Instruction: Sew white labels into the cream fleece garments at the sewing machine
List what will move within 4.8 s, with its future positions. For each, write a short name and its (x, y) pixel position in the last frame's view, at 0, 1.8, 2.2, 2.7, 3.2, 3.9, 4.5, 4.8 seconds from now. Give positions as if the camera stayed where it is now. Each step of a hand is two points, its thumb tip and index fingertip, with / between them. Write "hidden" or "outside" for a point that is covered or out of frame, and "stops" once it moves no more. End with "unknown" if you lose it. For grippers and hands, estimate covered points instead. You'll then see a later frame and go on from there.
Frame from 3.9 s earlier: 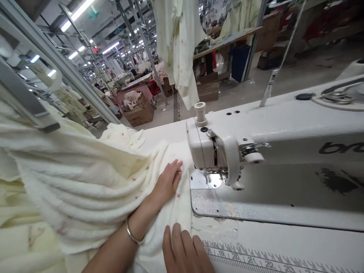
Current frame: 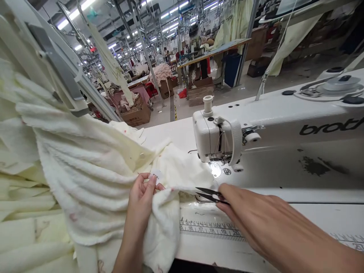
cream fleece garment: (114, 182) (131, 190) (129, 186) (134, 184) (139, 187) (145, 183) (147, 182) (149, 178)
small white label: (155, 175) hidden hidden hidden (214, 185) (214, 186) (215, 185) (222, 186)
left hand: (159, 175)/(154, 179) (199, 169)/(200, 172) (192, 158)/(195, 161) (195, 155)/(202, 156) (211, 183)/(206, 187) (208, 182)/(207, 186) (210, 180)/(207, 184) (221, 178)/(215, 184)
right hand: (223, 208)/(230, 207) (223, 265)/(207, 242) (219, 249)/(203, 233) (242, 228)/(220, 218) (262, 216)/(232, 200) (241, 211)/(220, 188) (243, 207)/(225, 187) (230, 186)/(229, 189)

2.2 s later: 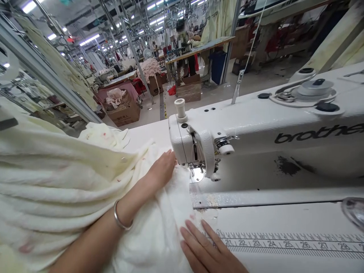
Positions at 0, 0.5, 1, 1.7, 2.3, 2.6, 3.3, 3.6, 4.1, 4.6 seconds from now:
cream fleece garment: (102, 201) (108, 199) (110, 204) (120, 197) stops
left hand: (174, 162)/(178, 165) (178, 158)/(185, 160) (191, 191)/(187, 195) (190, 188)/(189, 193) (191, 187)/(188, 191) (199, 187)/(194, 193) (187, 188)/(187, 191) stops
right hand: (197, 265)/(183, 246) (220, 241)/(199, 228) (239, 227)/(211, 211) (220, 219)/(200, 196) (222, 215)/(205, 195) (209, 195)/(208, 197) (219, 208)/(204, 195) (216, 207)/(202, 195) stops

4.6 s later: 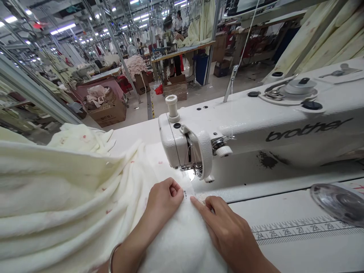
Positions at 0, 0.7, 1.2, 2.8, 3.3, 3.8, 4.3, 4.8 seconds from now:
cream fleece garment: (105, 209) (102, 212) (105, 211) (106, 198) (107, 198) (105, 198) (95, 195) (71, 204)
small white label: (187, 194) (185, 194) (188, 195) (183, 180) (182, 177) (183, 176) (186, 174) (178, 186)
left hand: (178, 191)/(178, 195) (176, 200)/(179, 190) (182, 227)/(192, 201) (176, 211)/(186, 186) (176, 206)/(184, 185) (178, 204)/(183, 184) (177, 194)/(181, 176) (151, 183)/(151, 165)
right hand: (211, 209)/(194, 197) (210, 209)/(193, 198) (210, 210)/(194, 198) (205, 192)/(188, 182) (207, 192)/(187, 181) (205, 192)/(188, 180) (208, 194)/(190, 181) (187, 271)/(178, 242)

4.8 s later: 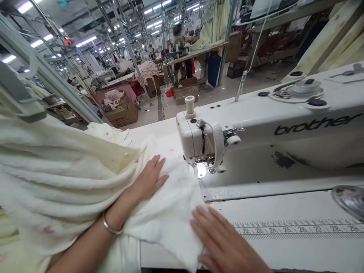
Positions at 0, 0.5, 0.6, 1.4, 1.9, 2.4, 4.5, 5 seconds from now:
cream fleece garment: (102, 186) (100, 195) (100, 192) (53, 206) (46, 214) (39, 226) hidden hidden
small white label: (191, 178) (182, 188) (182, 188) hidden hidden hidden hidden hidden
left hand: (166, 176)/(166, 160) (180, 140)/(179, 138) (181, 141)/(179, 141) (147, 201)/(153, 204) (153, 218)/(154, 211) (87, 231)/(99, 223) unknown
right hand: (200, 251)/(192, 227) (220, 244)/(204, 246) (214, 241)/(201, 249) (185, 196)/(180, 206) (167, 206)/(163, 207) outside/(133, 254) unknown

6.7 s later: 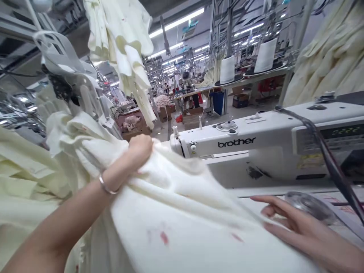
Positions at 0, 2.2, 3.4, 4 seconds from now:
cream fleece garment: (165, 209) (115, 168) (138, 175) (140, 175)
small white label: hidden (174, 193) (191, 185) (191, 186)
left hand: (153, 139)/(147, 143) (168, 199)/(165, 203) (188, 185)/(187, 187) (188, 186)/(186, 188)
right hand: (264, 210)/(254, 197) (182, 193)/(184, 199) (198, 195)/(194, 186) (199, 197)/(194, 192)

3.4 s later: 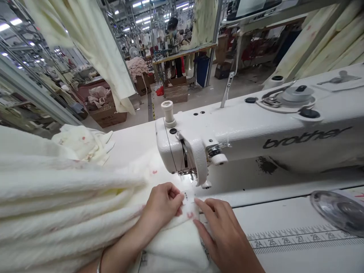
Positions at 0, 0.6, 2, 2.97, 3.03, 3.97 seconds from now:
cream fleece garment: (94, 205) (100, 201) (92, 204) (93, 194) (92, 195) (93, 190)
small white label: (188, 196) (188, 197) (188, 197) (183, 181) stops
left hand: (182, 195)/(181, 198) (182, 195)/(180, 200) (181, 233)/(190, 203) (171, 215)/(180, 193) (171, 214)/(180, 192) (173, 206)/(179, 189)
right hand: (201, 217)/(194, 201) (202, 219)/(194, 208) (201, 217)/(194, 202) unknown

